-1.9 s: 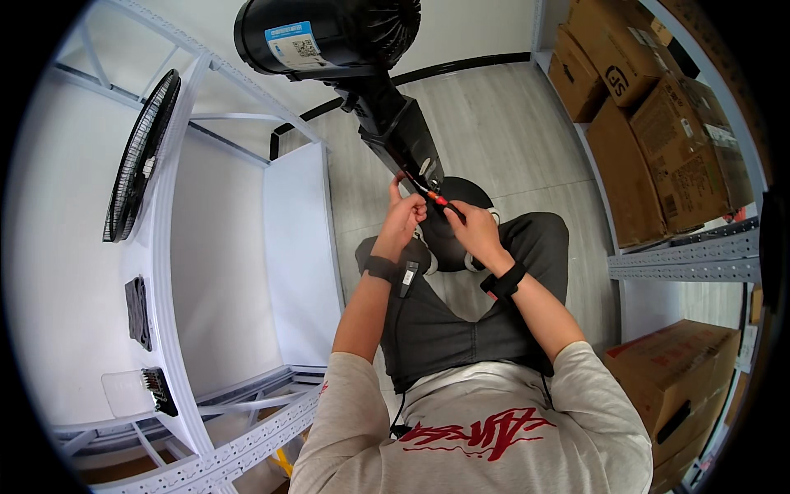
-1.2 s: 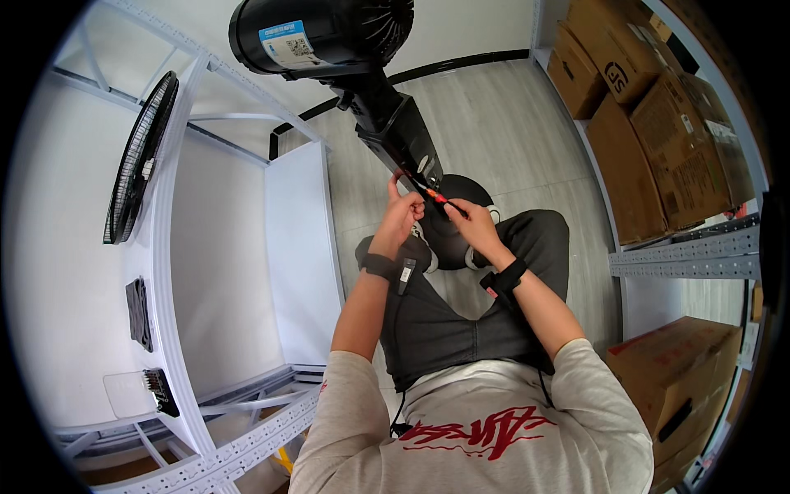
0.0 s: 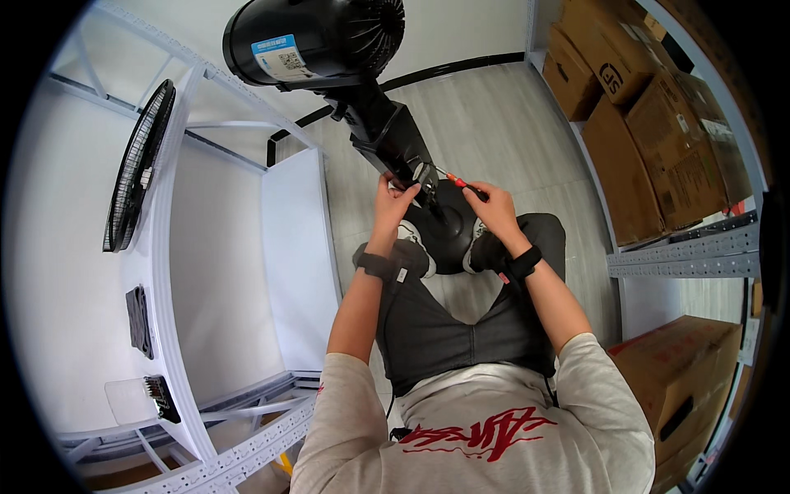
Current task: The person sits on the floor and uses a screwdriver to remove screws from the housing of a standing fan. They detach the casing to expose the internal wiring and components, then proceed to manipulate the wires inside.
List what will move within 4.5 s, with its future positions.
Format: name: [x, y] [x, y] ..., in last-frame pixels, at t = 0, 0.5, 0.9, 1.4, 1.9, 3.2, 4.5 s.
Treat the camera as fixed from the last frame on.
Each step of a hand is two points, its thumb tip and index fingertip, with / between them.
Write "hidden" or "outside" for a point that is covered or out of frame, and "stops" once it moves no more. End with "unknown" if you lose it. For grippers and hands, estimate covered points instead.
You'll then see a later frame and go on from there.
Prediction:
left hand: [418, 187]/[398, 174] [419, 189]/[401, 175] [417, 189]/[397, 173] [418, 189]/[400, 173] [419, 187]/[399, 173] [419, 188]/[401, 173] [438, 185]/[444, 183]
right hand: [466, 191]/[469, 186] [461, 181]/[463, 173] [456, 183]/[461, 173] [457, 180]/[460, 174] [473, 173]/[469, 189] [469, 182]/[472, 183] [465, 181]/[465, 188]

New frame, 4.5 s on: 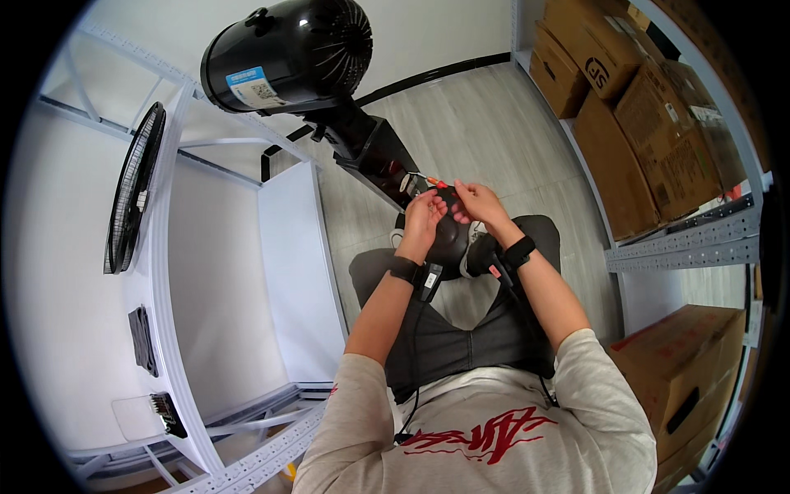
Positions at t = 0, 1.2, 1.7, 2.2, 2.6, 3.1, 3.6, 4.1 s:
red and black screwdriver: [443, 185] [462, 216] [443, 214] [432, 212] stops
left hand: [429, 193]/[434, 191] [411, 207]/[419, 204] [390, 217]/[392, 207] [396, 206]/[388, 188] [406, 208]/[387, 192] [417, 198]/[393, 189] stops
right hand: [454, 188]/[456, 195] [476, 225]/[482, 213] [452, 221]/[457, 214] [441, 220]/[447, 216] [440, 223]/[446, 216] [438, 222]/[446, 214] [443, 221]/[442, 227] [445, 224]/[446, 227]

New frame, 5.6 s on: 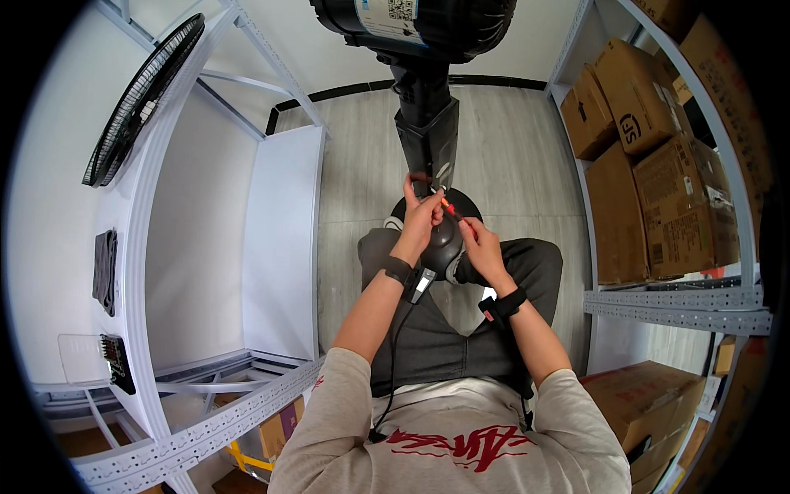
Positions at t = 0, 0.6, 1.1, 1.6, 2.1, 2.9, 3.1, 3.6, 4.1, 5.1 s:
red and black screwdriver: [452, 211] [456, 209] [453, 210] [456, 207] [455, 209] [460, 217] [461, 229] [449, 224] stops
left hand: [441, 192]/[419, 175] [442, 192]/[422, 176] [441, 192]/[421, 175] [439, 193]/[419, 176] [438, 194]/[418, 176] [424, 202]/[413, 183] [416, 206]/[415, 201] [421, 210]/[412, 191] [424, 213]/[414, 194] [434, 216]/[417, 193]
right hand: [462, 225]/[464, 222] [467, 221]/[468, 216] [463, 223]/[466, 220] [467, 220]/[470, 217] [466, 221]/[468, 216] [470, 228]/[468, 227] [473, 238]/[472, 241] [460, 234]/[459, 235] [458, 235]/[460, 231] [455, 227]/[455, 232]

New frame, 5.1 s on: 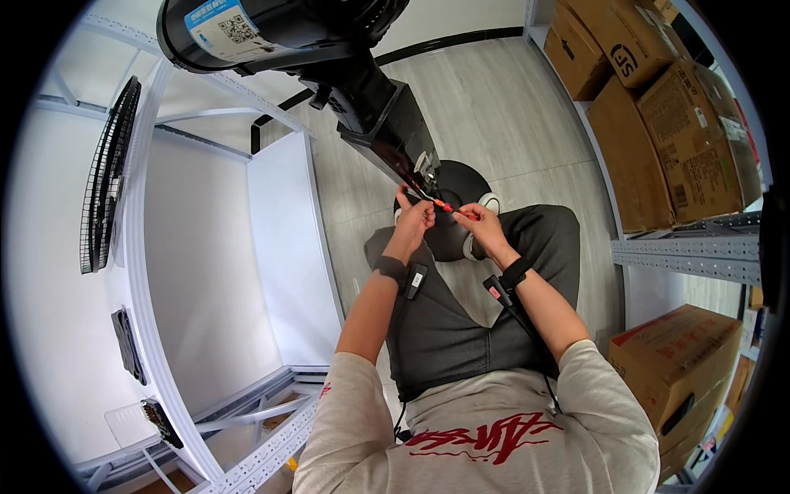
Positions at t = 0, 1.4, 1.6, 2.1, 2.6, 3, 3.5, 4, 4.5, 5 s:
right hand: [455, 211]/[457, 215] [455, 206]/[457, 222] [454, 207]/[454, 229] [453, 209]/[454, 230] [457, 211]/[456, 230] [458, 212]/[457, 231] [457, 216]/[456, 231] [464, 227]/[472, 227] [459, 221]/[467, 222] [453, 223]/[464, 218]

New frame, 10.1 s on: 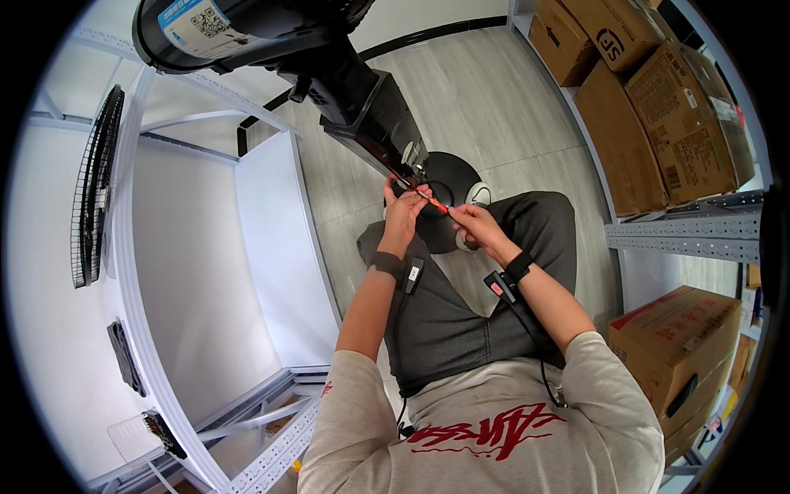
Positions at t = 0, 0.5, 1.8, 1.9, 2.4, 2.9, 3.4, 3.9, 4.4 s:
right hand: [451, 210]/[453, 218] [445, 204]/[450, 213] [452, 197]/[446, 218] [449, 198]/[446, 219] [454, 198]/[452, 203] [458, 198]/[451, 211] [456, 205]/[450, 217] [459, 213]/[460, 215] [467, 219]/[470, 221]

